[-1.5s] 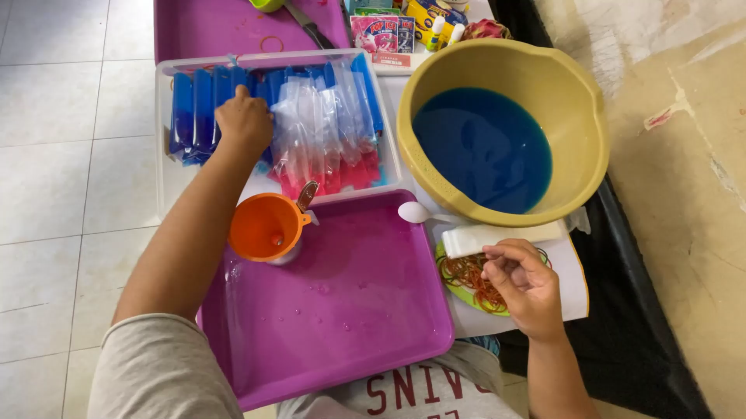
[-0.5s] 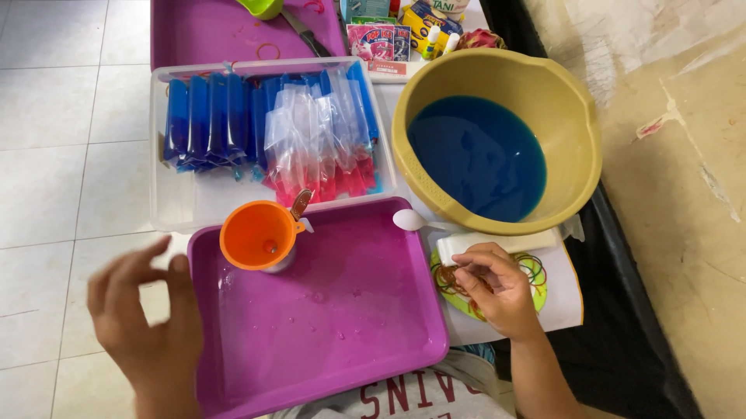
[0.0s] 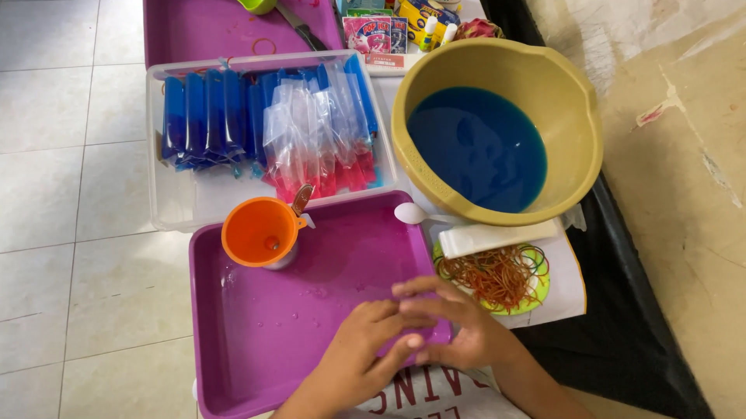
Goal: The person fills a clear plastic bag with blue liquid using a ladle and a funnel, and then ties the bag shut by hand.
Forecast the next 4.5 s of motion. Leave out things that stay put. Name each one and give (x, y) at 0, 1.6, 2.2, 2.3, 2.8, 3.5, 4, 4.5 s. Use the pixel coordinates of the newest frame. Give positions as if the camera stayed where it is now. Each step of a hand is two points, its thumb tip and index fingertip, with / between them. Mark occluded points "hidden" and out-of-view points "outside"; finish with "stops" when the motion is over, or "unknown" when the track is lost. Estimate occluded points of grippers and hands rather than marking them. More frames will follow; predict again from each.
clear plastic bag with pink bottom: (346, 107) (346, 107) (346, 107) (346, 107) (340, 109) (348, 109) (406, 295) (427, 316)
left hand: (414, 337)/(421, 331) outside (431, 395)/(435, 368) (436, 398)/(441, 373) (443, 401)/(449, 380) (409, 358)/(419, 350) (424, 339)/(432, 316) (422, 348)/(441, 343)
right hand: (416, 352)/(402, 310) (615, 293)/(616, 285) (371, 98)/(343, 108) (376, 97)/(336, 108) (360, 107)/(339, 108) (358, 117)/(363, 81) (415, 284)/(422, 237) (441, 313)/(460, 266)

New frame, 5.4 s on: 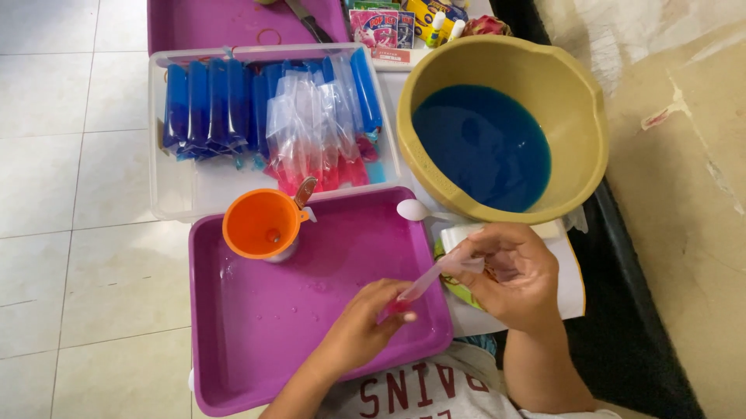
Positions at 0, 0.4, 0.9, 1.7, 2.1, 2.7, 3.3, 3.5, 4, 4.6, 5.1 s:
clear plastic bag with pink bottom: (427, 279) (425, 276) (429, 277) (430, 281) (430, 281) (428, 280) (400, 313) (399, 301) (428, 311) (385, 333) (371, 346)
left hand: (414, 316)/(419, 289) (401, 305)/(410, 307) (402, 303)/(404, 313) (400, 304)/(408, 309) (401, 305)/(413, 281) (420, 311)/(403, 270) (416, 314)/(425, 294) (407, 312)/(418, 305) (416, 317)/(422, 325) (396, 326)/(423, 324) (385, 334)/(401, 339)
right hand: (447, 275)/(471, 243) (442, 275)/(465, 243) (446, 277)/(468, 249) (449, 284)/(470, 253) (449, 283)/(468, 255) (443, 284)/(458, 256) (400, 317)/(394, 276) (401, 356)/(385, 287) (411, 319)/(408, 304) (408, 313)/(364, 283) (299, 231)/(282, 237)

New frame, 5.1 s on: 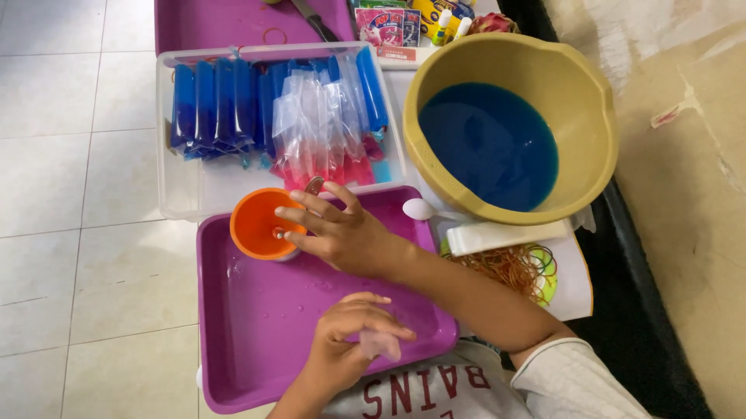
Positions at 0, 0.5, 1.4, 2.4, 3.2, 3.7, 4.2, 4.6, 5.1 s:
clear plastic bag with pink bottom: (378, 343) (383, 312) (369, 274) (379, 271) hidden hidden hidden hidden hidden
orange plastic funnel: (268, 225) (306, 183) (436, 229) (432, 230) (420, 248) (410, 256) (414, 256) (419, 269) (410, 249)
left hand: (392, 331)/(407, 336) (392, 308)/(396, 307) (396, 278)/(385, 275) (415, 285)/(392, 259) (403, 289)/(413, 275) (406, 303)/(410, 289) (397, 298)/(409, 286) (396, 297)/(405, 290) (402, 295)/(407, 288)
right hand: (305, 229)/(289, 234) (342, 217)/(331, 217) (491, 264)/(483, 256) (472, 269)/(466, 265) (463, 277)/(450, 281) (462, 276)/(440, 287) (467, 280)/(446, 288) (477, 286)/(451, 297) (457, 268)/(444, 271)

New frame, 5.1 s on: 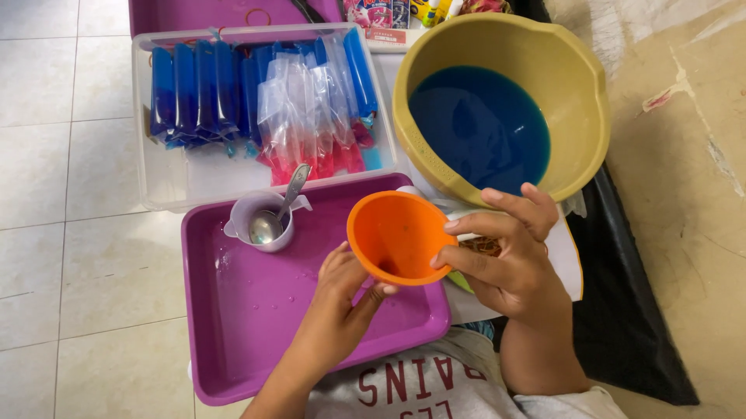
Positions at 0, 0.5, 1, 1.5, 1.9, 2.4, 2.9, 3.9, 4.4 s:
orange plastic funnel: (400, 239) (399, 275) (396, 286) (373, 281) (372, 232) (370, 209) (378, 200) (396, 208) (397, 209)
metal ladle: (284, 207) (284, 207) (281, 210) (493, 97) (517, 115) (507, 125) (515, 122) (566, 119) (494, 179)
left hand: (393, 285)/(398, 278) (373, 301)/(372, 311) (368, 313)/(378, 312) (362, 301)/(364, 269) (372, 265)/(381, 261) (374, 249)/(382, 240) (384, 235)/(390, 233) (388, 246)/(395, 242) (390, 245)/(399, 237)
right hand: (449, 257)/(435, 260) (380, 204)/(383, 148) (283, 194)/(275, 193) (547, 108)/(524, 97) (543, 110)/(530, 109) (538, 118)/(523, 117) (565, 115)/(544, 116) (673, 80)/(640, 96) (568, 140)/(545, 152)

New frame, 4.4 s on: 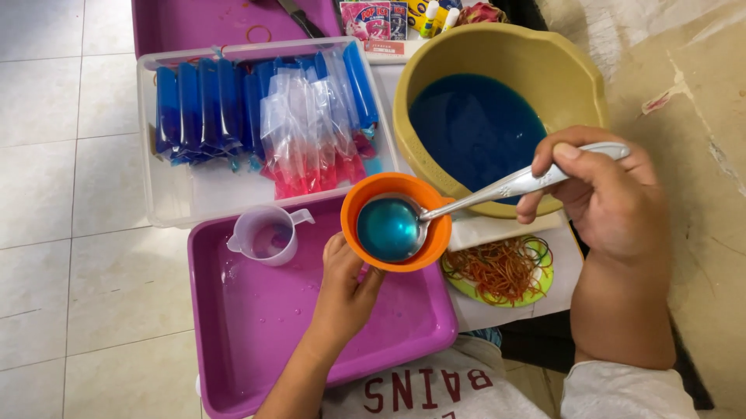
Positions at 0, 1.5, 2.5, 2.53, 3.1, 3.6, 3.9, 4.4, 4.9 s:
orange plastic funnel: (395, 223) (403, 233) (403, 242) (403, 242) (406, 243) (409, 240) (403, 233) (398, 232) (393, 232)
metal ladle: (490, 193) (519, 202) (526, 225) (525, 225) (539, 235) (523, 222) (525, 127) (526, 117) (493, 125)
left hand: (389, 259)/(397, 251) (391, 260)/(396, 257) (385, 271)/(396, 272) (386, 271)/(396, 272) (390, 271)/(396, 272) (394, 271)/(402, 273) (391, 266)/(399, 268) (390, 265)/(397, 267) (386, 265)/(394, 264)
right hand: (561, 153)/(539, 166) (611, 187)/(581, 193) (629, 213)/(595, 223) (628, 213)/(595, 223) (657, 247)/(615, 249) (628, 227)/(593, 231) (607, 125)/(580, 118) (541, 106)/(532, 101) (512, 110)/(493, 118)

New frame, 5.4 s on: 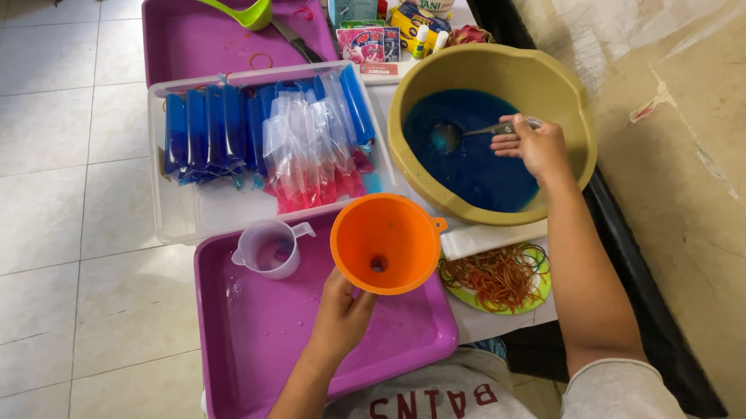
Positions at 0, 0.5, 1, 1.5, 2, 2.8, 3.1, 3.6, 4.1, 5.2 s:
orange plastic funnel: (386, 244) (377, 249) (372, 231) (374, 199) (380, 200) (383, 207) (384, 208) (387, 207) (389, 206) (382, 207)
metal ladle: (487, 130) (516, 126) (516, 123) (546, 109) (522, 142) (513, 173) (516, 176) (523, 183) (511, 141) (496, 146)
left hand: (379, 280)/(387, 271) (373, 284)/(380, 284) (376, 268)/(378, 273) (379, 240)/(386, 231) (385, 240)/(391, 236) (386, 244)/(391, 237) (388, 244)/(394, 232) (389, 244)/(396, 237) (389, 247)/(395, 242) (384, 242)/(394, 231)
right hand: (516, 115)/(501, 121) (545, 113)/(529, 119) (566, 113)/(544, 115) (618, 97)/(592, 99) (626, 106)/(598, 128) (614, 149)/(587, 167) (619, 152)/(590, 168) (642, 196)/(605, 201) (607, 119)/(577, 127) (547, 125)/(520, 133)

